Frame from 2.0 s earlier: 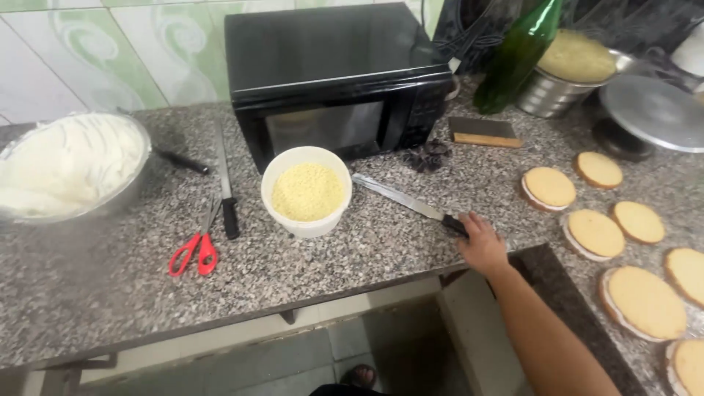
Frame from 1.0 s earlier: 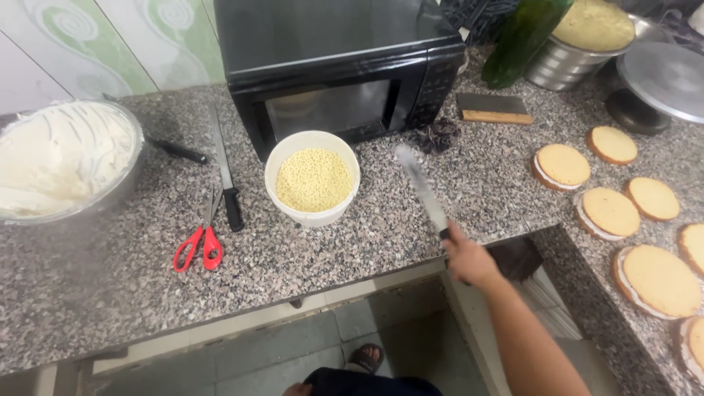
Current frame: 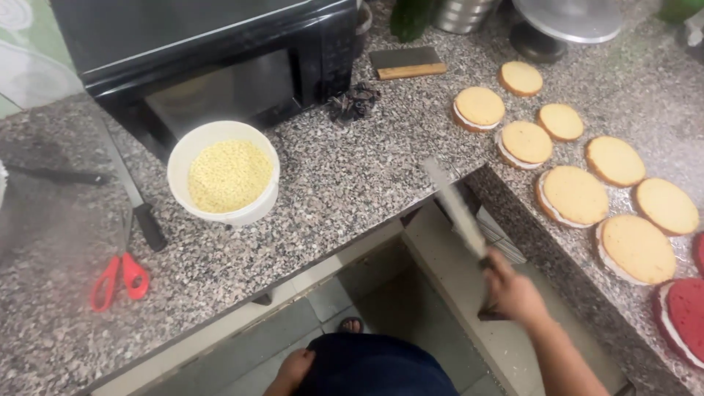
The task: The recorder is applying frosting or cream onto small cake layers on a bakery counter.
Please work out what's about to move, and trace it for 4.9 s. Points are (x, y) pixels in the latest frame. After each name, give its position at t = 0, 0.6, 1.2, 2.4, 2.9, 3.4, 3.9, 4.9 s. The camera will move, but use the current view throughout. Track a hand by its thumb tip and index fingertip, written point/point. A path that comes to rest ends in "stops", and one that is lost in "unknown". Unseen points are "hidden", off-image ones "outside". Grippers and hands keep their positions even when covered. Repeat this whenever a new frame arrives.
black-handled icing spatula: (469, 231) (393, 302) (407, 242) (406, 250) (476, 292) (495, 333) outside outside
left hand: (312, 350)/(309, 357) (313, 348)/(309, 352) (299, 352)/(296, 360) (315, 338)/(315, 342) (299, 359)/(294, 363) (340, 348)/(332, 351) (396, 357)/(386, 355) (453, 250)/(444, 256)
right hand: (481, 280)/(482, 255) (446, 331)/(439, 303) (432, 294)/(428, 270) (425, 287)/(420, 299) (488, 333)/(484, 344) (506, 394)/(499, 393) outside outside

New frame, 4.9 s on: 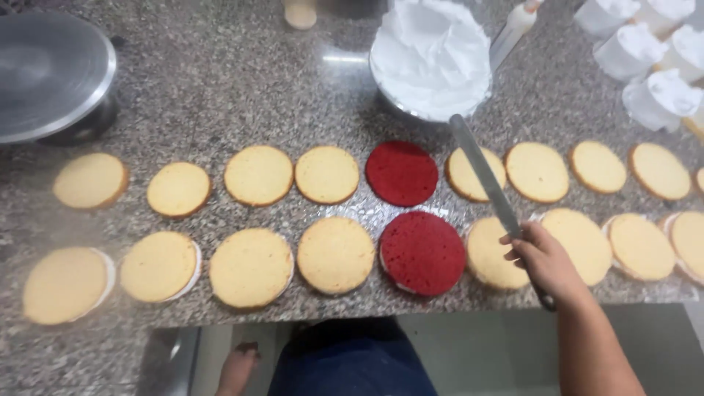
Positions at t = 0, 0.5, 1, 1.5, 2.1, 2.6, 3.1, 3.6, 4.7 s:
black-handled icing spatula: (505, 212) (493, 156) (544, 109) (521, 119) (406, 255) (407, 294) (314, 270) (369, 275) (487, 130)
right hand: (516, 242)/(510, 232) (516, 172)/(507, 150) (560, 117)/(549, 104) (539, 127)/(522, 118) (440, 303)/(432, 273) (426, 348)/(420, 329) (354, 316)/(339, 302) (402, 316)/(390, 307) (505, 149)/(492, 128)

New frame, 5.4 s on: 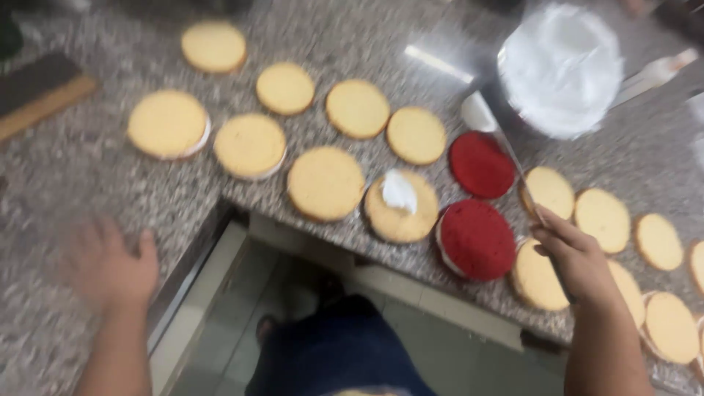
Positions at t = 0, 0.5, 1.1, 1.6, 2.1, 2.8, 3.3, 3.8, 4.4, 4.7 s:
black-handled icing spatula: (529, 200) (431, 267) (424, 267) (443, 262) (431, 246) (429, 259) (418, 272) (450, 267) (439, 258) (457, 273)
left hand: (146, 235)/(98, 216) (139, 246)/(99, 229) (136, 251)/(98, 232) (133, 251)/(98, 234) stops
right hand: (540, 236)/(538, 211) (455, 323)/(458, 297) (432, 314)/(437, 280) (443, 293)/(440, 267) (435, 282)/(433, 256) (431, 300)/(431, 273) (430, 307)/(430, 279) (453, 305)/(450, 277) (443, 284)/(438, 261) (458, 309)/(456, 281)

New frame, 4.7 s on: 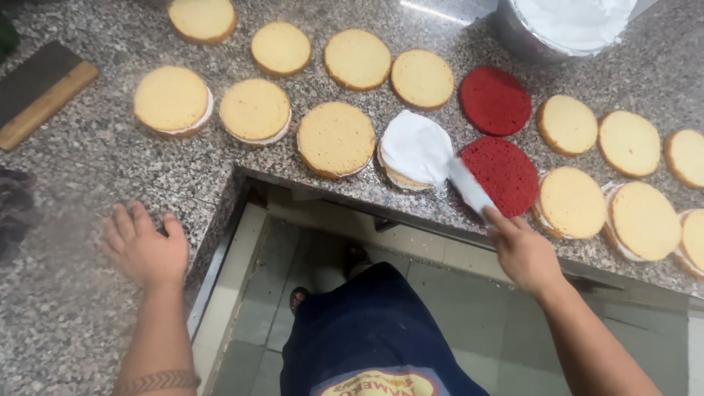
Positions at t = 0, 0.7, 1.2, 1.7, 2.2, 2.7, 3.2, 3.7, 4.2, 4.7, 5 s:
black-handled icing spatula: (481, 201) (468, 190) (402, 237) (195, 235) (283, 252) (247, 267) (298, 227) (294, 302) (429, 207) (512, 143) (539, 119)
left hand: (167, 217)/(135, 204) (166, 221)/(134, 206) (262, 272)/(240, 242) (214, 379)/(207, 366) (116, 383)/(72, 388) (111, 387)/(68, 392) (117, 385)/(74, 387) (118, 382)/(78, 384) (129, 281)/(93, 276) (126, 224)/(89, 218) (124, 237)/(85, 227)
right hand: (485, 235)/(480, 209) (473, 228)/(469, 203) (421, 270)/(406, 242) (228, 262)/(213, 240) (315, 281)/(305, 267) (261, 273)/(278, 285) (306, 240)/(301, 222) (315, 303)/(306, 290) (441, 200)/(429, 195) (522, 179)/(524, 171) (559, 127)/(548, 112)

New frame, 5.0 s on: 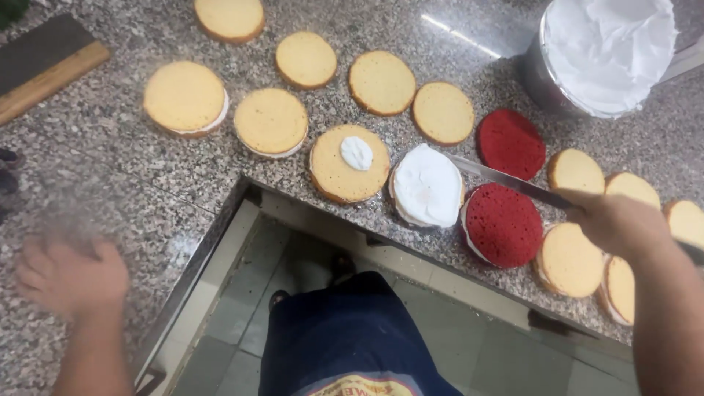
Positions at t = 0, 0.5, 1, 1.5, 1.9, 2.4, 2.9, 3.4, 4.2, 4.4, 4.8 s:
black-handled icing spatula: (550, 198) (522, 136) (525, 169) (555, 168) (579, 213) (491, 280) (481, 277) (491, 247) (484, 257) (482, 261) (469, 257)
left hand: (100, 253)/(57, 237) (102, 251)/(60, 240) (97, 250)/(54, 238) (88, 253)/(49, 244) (92, 261)/(50, 250) (91, 254)/(54, 243) (93, 251)/(53, 240) (94, 251)/(48, 242) (96, 250)/(51, 240) stops
right hand: (570, 212)/(560, 192) (549, 136)/(520, 134) (558, 165)/(521, 171) (574, 173)/(580, 177) (610, 214)/(582, 210) (503, 318)/(499, 287) (493, 310)/(489, 279) (494, 278)/(491, 249) (484, 288)/(481, 261) (485, 288)/(481, 258) (479, 290)/(471, 260)

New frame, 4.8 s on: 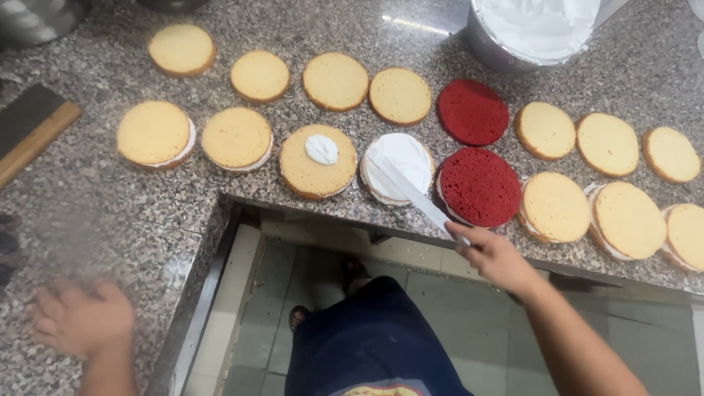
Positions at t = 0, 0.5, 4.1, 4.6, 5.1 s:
black-handled icing spatula: (442, 220) (445, 236) (593, 66) outside (541, 92)
right hand: (457, 249)/(445, 223) (466, 267)/(457, 242) (612, 85)/(601, 65) outside (563, 115)/(549, 101)

